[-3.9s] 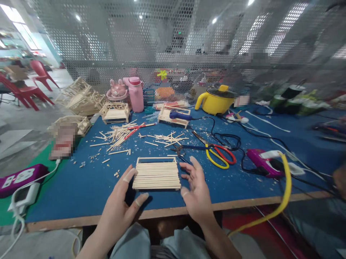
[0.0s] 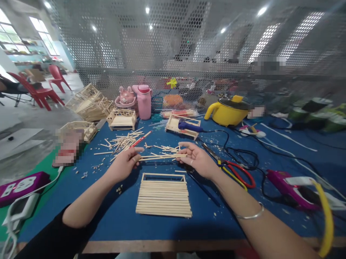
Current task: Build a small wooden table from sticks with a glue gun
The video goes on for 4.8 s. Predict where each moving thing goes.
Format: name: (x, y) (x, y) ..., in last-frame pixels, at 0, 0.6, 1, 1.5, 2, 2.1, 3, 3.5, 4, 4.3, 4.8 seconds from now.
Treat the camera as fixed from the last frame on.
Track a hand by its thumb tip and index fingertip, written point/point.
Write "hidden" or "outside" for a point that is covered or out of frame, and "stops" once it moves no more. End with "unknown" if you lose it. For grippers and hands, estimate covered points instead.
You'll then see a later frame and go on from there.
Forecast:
wooden stick trimmed to a slat: (159, 156) (160, 139) (305, 134) (169, 179) (166, 179) (169, 180) (168, 181) (167, 180) (168, 181) (171, 181) (173, 182)
long wooden chopstick: (159, 158) (156, 167) stops
left hand: (143, 154)/(145, 150) (138, 148)/(137, 144) (145, 175)/(146, 160) (152, 204)/(130, 170) (151, 203)/(131, 170) (151, 204)/(134, 172) (152, 205)/(147, 178) (151, 201)/(142, 175) (158, 204)/(150, 173) (184, 215)/(180, 186) (182, 214)/(179, 184)
right hand: (180, 159)/(179, 146) (189, 150)/(190, 134) (214, 170)/(199, 172) (193, 181)/(189, 180) (190, 181)/(186, 183) (191, 181)/(186, 183) (191, 182)/(187, 186) (190, 182)/(186, 185) (190, 182)/(186, 186) (191, 183)/(186, 186) (195, 188)/(189, 181)

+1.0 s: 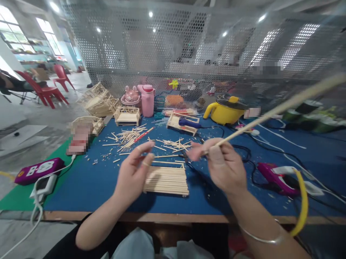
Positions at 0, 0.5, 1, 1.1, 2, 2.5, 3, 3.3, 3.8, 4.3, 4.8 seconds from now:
wooden stick trimmed to a slat: (265, 117) (170, 165) (167, 167) (170, 167) (169, 168) (168, 167) (169, 168) (172, 168) (174, 168) (174, 168) (171, 167)
left hand: (152, 155)/(152, 146) (156, 184)/(136, 157) (155, 184)/(138, 157) (155, 185)/(140, 158) (155, 186)/(151, 164) (154, 183)/(147, 162) (161, 184)/(155, 158) (182, 194)/(180, 171) stops
right hand: (206, 148)/(195, 152) (191, 167)/(188, 167) (188, 167)/(185, 169) (189, 167)/(184, 169) (189, 168)/(186, 172) (188, 168)/(184, 171) (188, 168)/(185, 172) (189, 169)/(185, 172) (193, 173)/(188, 167) (189, 168)/(187, 169) (187, 166)/(185, 169)

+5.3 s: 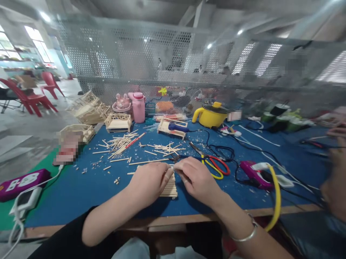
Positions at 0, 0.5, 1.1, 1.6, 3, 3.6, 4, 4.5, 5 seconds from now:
wooden stick trimmed to a slat: (151, 170) (166, 159) (174, 144) (191, 174) (176, 153) (173, 150) (166, 141) (166, 158) (176, 156)
blue-handled cutting pliers: (182, 158) (182, 158) (192, 138) (214, 155) (188, 165) (184, 161) (179, 155) (180, 154) (181, 157)
left hand: (171, 169)/(166, 175) (165, 155)/(158, 164) (167, 148)/(166, 160) (188, 172)/(178, 185) (174, 156)/(166, 173) (174, 151)/(166, 165) (167, 147)/(161, 157) (154, 158)/(164, 143) (140, 162)/(143, 151)
right hand: (179, 170)/(173, 172) (188, 164)/(189, 158) (207, 144)/(207, 154) (203, 188)/(184, 150) (200, 181)/(186, 160) (193, 173)/(184, 153) (187, 168)/(176, 154) (174, 161)/(181, 144) (178, 160)/(176, 163)

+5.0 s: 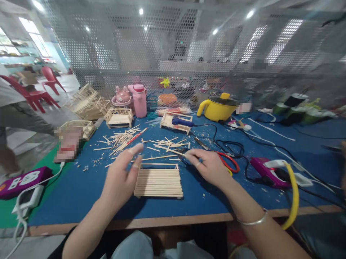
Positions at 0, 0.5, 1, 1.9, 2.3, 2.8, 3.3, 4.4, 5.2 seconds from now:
wooden stick trimmed to a slat: (181, 154) (158, 168) (159, 168) (158, 168) (159, 168) (164, 169) (164, 169) (159, 168) (159, 168)
left hand: (143, 161)/(146, 149) (143, 180)/(137, 160) (143, 181)/(142, 163) (143, 181)/(138, 162) (142, 181)/(139, 161) (164, 182)/(163, 169) (162, 183)/(163, 168) (139, 188)/(144, 168) (137, 187)/(135, 165)
right hand: (184, 158)/(182, 161) (175, 166)/(171, 169) (175, 165)/(171, 169) (175, 165)/(171, 169) (175, 166)/(171, 169) (177, 166)/(171, 168) (179, 166)/(177, 170) (194, 169)/(186, 157) (171, 184)/(167, 169)

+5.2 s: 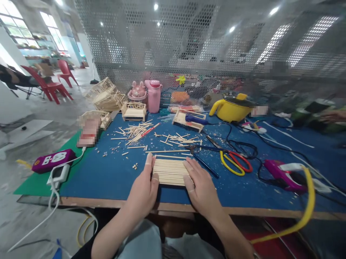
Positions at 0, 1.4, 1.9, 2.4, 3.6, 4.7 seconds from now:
wooden stick trimmed to a slat: (171, 160) (171, 160) (171, 160) (171, 160) (171, 160) (182, 160)
left hand: (154, 174)/(152, 155) (183, 181)/(179, 163) (188, 181)/(181, 162) (158, 174)/(146, 155) (179, 178)/(172, 160) (174, 158)/(179, 159)
right hand: (185, 176)/(181, 162) (195, 187)/(193, 183) (192, 177)/(182, 159) (186, 174)/(176, 158) (187, 175)/(198, 156) (196, 173)/(201, 155)

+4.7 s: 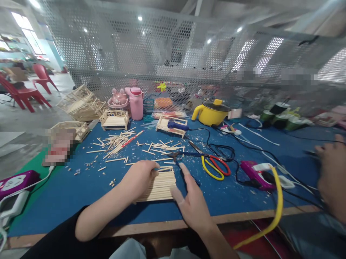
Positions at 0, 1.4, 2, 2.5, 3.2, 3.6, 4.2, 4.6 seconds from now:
wooden stick trimmed to a slat: (162, 169) (145, 150) (125, 172) (127, 185) (135, 189) (133, 187) stops
blue glue gun: (177, 126) (187, 124) (202, 162) (195, 160) (196, 159) (184, 153) (152, 155) (154, 155)
left hand: (153, 169)/(159, 169) (141, 161)/(150, 154) (124, 181)/(130, 168) (121, 197)/(127, 185) (127, 201)/(134, 190) (127, 200)/(137, 188) (130, 200)/(139, 188) (131, 200)/(139, 187)
right hand: (175, 183)/(180, 163) (183, 130)/(182, 130) (206, 170)/(199, 162) (200, 166)/(199, 169) (200, 166)/(192, 158) (185, 159)/(179, 155) (156, 159)/(150, 154) (157, 159)/(151, 154)

